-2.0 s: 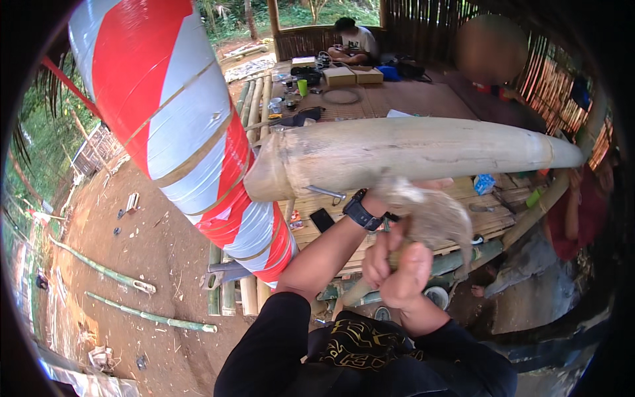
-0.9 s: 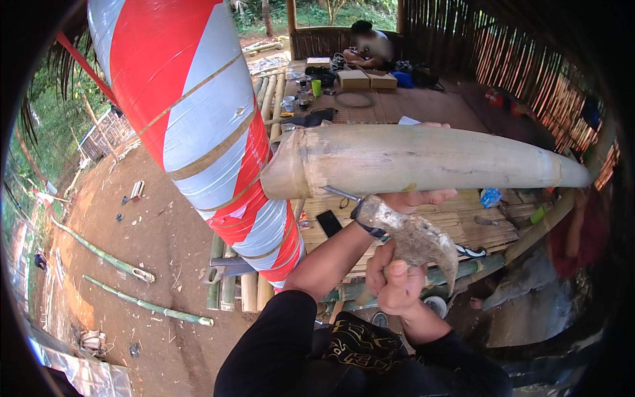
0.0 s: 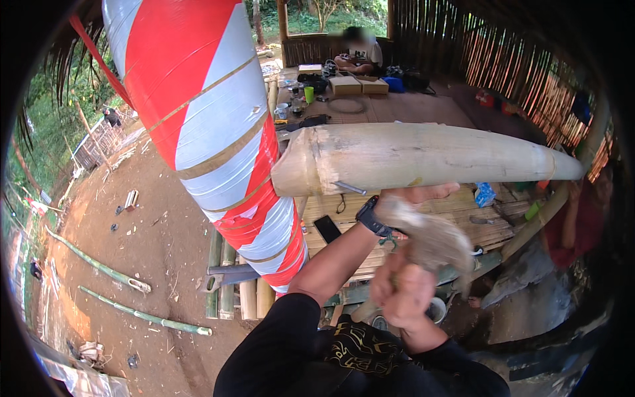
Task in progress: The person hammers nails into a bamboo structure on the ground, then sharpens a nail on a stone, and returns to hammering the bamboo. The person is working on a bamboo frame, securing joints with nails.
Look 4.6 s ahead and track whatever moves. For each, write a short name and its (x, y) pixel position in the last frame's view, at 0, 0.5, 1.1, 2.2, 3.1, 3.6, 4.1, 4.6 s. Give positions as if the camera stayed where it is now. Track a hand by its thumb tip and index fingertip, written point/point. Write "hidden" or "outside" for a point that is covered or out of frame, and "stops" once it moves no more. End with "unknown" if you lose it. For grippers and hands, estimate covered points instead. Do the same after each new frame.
short thick pale bamboo pole with notched end: (442, 154) (446, 153) (453, 165) (431, 171) (425, 171) (491, 169) (489, 168) (471, 162)
claw hammer: (409, 263) (389, 258) (432, 261) (425, 260) (426, 263) (499, 284) (509, 226) (524, 195)
long steel nail: (349, 188) (349, 182) (383, 204) (360, 235) (358, 231) (325, 210) (332, 206) (340, 202)
left hand: (453, 196)/(450, 162) (457, 190)/(453, 165) (448, 199)/(449, 156) (455, 215)/(435, 138) (445, 192)/(434, 141) (416, 196)/(404, 143) (380, 200)/(373, 139) (408, 197)/(390, 128)
right hand: (423, 269)/(400, 273) (412, 265)/(395, 268) (437, 265)/(414, 264) (433, 270)/(410, 268) (427, 269)/(407, 267) (503, 266)/(489, 281) (539, 207)/(526, 199) (557, 187)/(545, 171)

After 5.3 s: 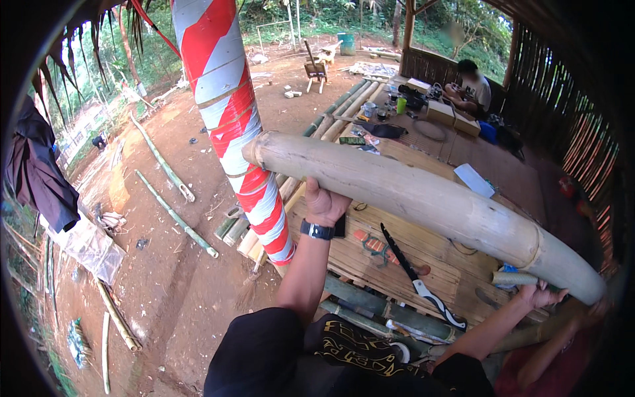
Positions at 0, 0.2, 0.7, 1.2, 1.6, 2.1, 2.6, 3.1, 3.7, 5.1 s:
short thick pale bamboo pole with notched end: (442, 203) (439, 203) (432, 270) (363, 311) (273, 336) (163, 343) outside hidden outside (101, 365)
claw hammer: (526, 279) (526, 282) (475, 311) (402, 337) (304, 354) (199, 352) (220, 323) (149, 351) (166, 374) (92, 359)
left hand: (315, 176)/(339, 144) (310, 168)/(335, 151) (302, 241)/(322, 227) (204, 322)/(229, 305) (181, 366)/(196, 350) (135, 380)/(142, 372) outside outside outside (99, 372)/(97, 367)
right hand: (564, 290)/(568, 262) (564, 293)/(568, 266) (547, 309)/(554, 273) (460, 315)/(449, 289) (321, 331)/(316, 317) (184, 332)/(188, 333) (209, 312)/(214, 315) (139, 346)/(142, 348) (159, 366)/(162, 368) (93, 356)/(93, 357)

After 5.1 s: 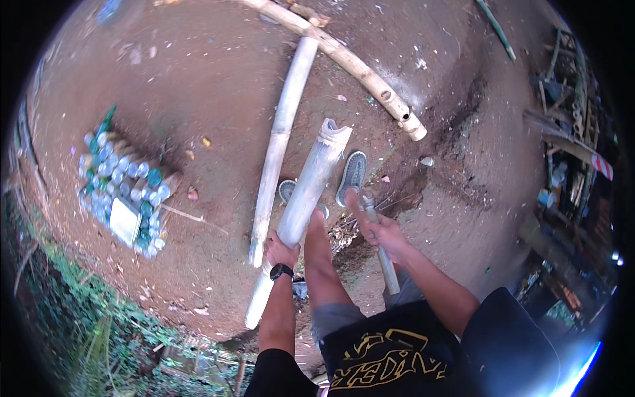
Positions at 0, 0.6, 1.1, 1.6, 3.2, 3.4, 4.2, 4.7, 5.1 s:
short thick pale bamboo pole with notched end: (296, 216) (321, 172) (336, 154) (350, 142) (362, 136) (363, 136) (361, 139) (361, 138) (362, 133)
claw hammer: (377, 238) (369, 202) (383, 191) (396, 163) (410, 121) (411, 122) (418, 113) (414, 107) (415, 103)
left hand: (296, 245)/(276, 234) (318, 197)/(304, 186) (333, 180)/(319, 167) (347, 163)/(335, 145) (360, 153)/(349, 137) stops
right hand: (366, 222)/(367, 224) (365, 191)/(363, 198) (380, 182)/(375, 187) (393, 159)/(389, 161) (417, 126)/(419, 125) (417, 125)/(420, 128) (420, 112)/(423, 119) (428, 104)/(434, 106) (434, 86)/(438, 97)

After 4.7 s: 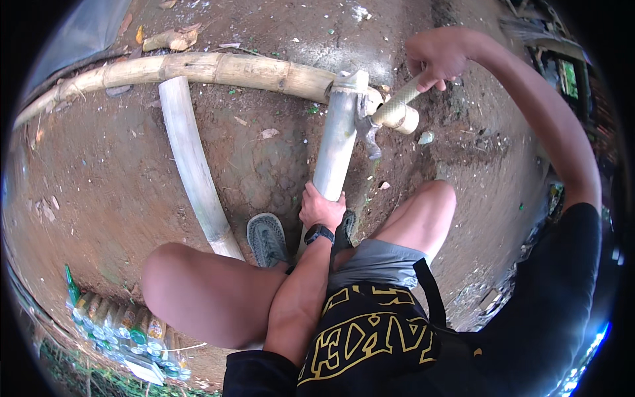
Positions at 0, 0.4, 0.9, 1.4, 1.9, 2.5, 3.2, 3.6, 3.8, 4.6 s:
short thick pale bamboo pole with notched end: (330, 174) (331, 170) (344, 179) (337, 171) (331, 169) (330, 172) (335, 182) stops
claw hammer: (399, 101) (400, 93) (396, 92) (391, 182) (382, 176) (388, 176) (394, 173) (397, 171) (386, 193) (390, 192)
left hand: (340, 195)/(314, 186) (340, 194)/(315, 185) (346, 177)/(323, 166) (342, 178)/(319, 166) (338, 177)/(317, 166) (338, 175)/(318, 164) (343, 182)/(318, 163) stops
right hand: (425, 85)/(436, 84) (425, 45)/(438, 64) (429, 14)/(430, 20) (425, 159)/(415, 182) (423, 156)/(414, 175) (439, 159)/(430, 171) (446, 151)/(435, 168) (447, 159)/(435, 174) (431, 185)/(423, 207) (432, 181)/(421, 191)

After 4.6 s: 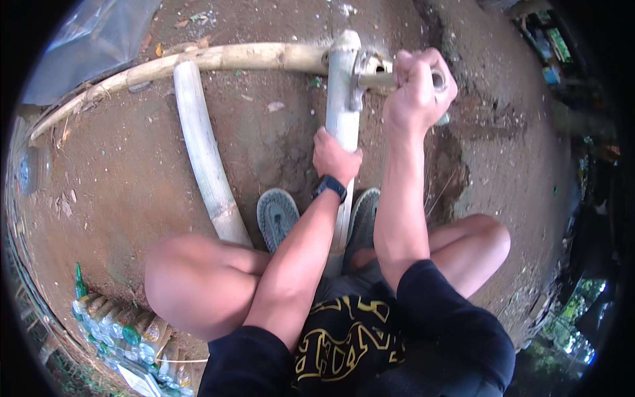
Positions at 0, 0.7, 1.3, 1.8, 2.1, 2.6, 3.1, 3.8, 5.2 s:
short thick pale bamboo pole with notched end: (342, 137) (339, 136) (343, 155) (341, 170) stops
claw hammer: (383, 80) (380, 90) (379, 127) (380, 140) (408, 171) (385, 189) (374, 181) (490, 153) hidden
long steel nail: hidden hidden hidden (325, 91) (325, 114) (269, 170) (282, 123) (265, 94) hidden
left hand: (355, 152)/(325, 134) (354, 150)/(325, 131) (355, 156)/(322, 132) (323, 90)/(333, 79) (317, 110)/(319, 108) (264, 176)/(267, 181) (280, 129)/(285, 132) (272, 93)/(273, 74) (235, 75)/(234, 89)
right hand: (419, 51)/(413, 66) (420, 88)/(418, 103) (414, 122)/(417, 141) (414, 146)/(416, 160) (455, 158)/(459, 177) (457, 151)/(452, 167) (426, 134)/(431, 154) (563, 138)/(560, 157) unknown

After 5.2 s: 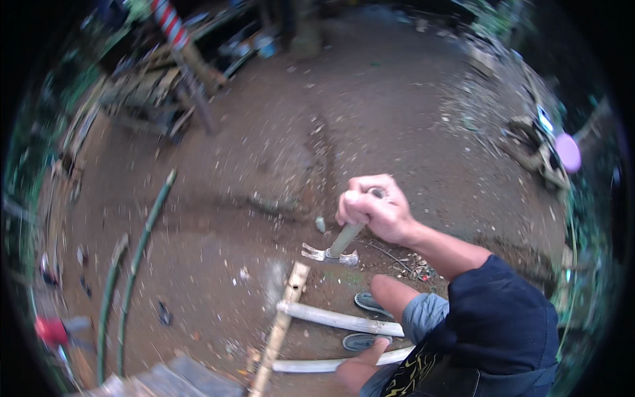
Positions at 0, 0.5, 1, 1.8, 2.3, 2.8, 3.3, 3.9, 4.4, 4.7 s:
claw hammer: (347, 234) (444, 42) outside (446, 19) (447, 29) (451, 34) (468, 34) (466, 30) (471, 37) (483, 41)
long steel nail: hidden hidden hidden hidden (359, 24) (378, 18) hidden hidden hidden hidden
left hand: (297, 356)/(300, 356) (315, 212)/(316, 216) (319, 97)/(318, 100) (317, 50)/(319, 51) (361, 23)/(360, 26) (380, 18)/(379, 20) (403, 21)/(403, 23) (414, 22)/(411, 23) (431, 11)/(430, 11) (453, 16)/(453, 15)
right hand: (343, 199)/(361, 215) (435, 31)/(444, 44) (453, 4)/(452, 5) (435, 107)/(436, 105) (442, 31)/(444, 33) (447, 33)/(454, 38) (468, 32)/(473, 35) (463, 27)/(467, 29) (468, 34)/(470, 34) (480, 40)/(482, 38)

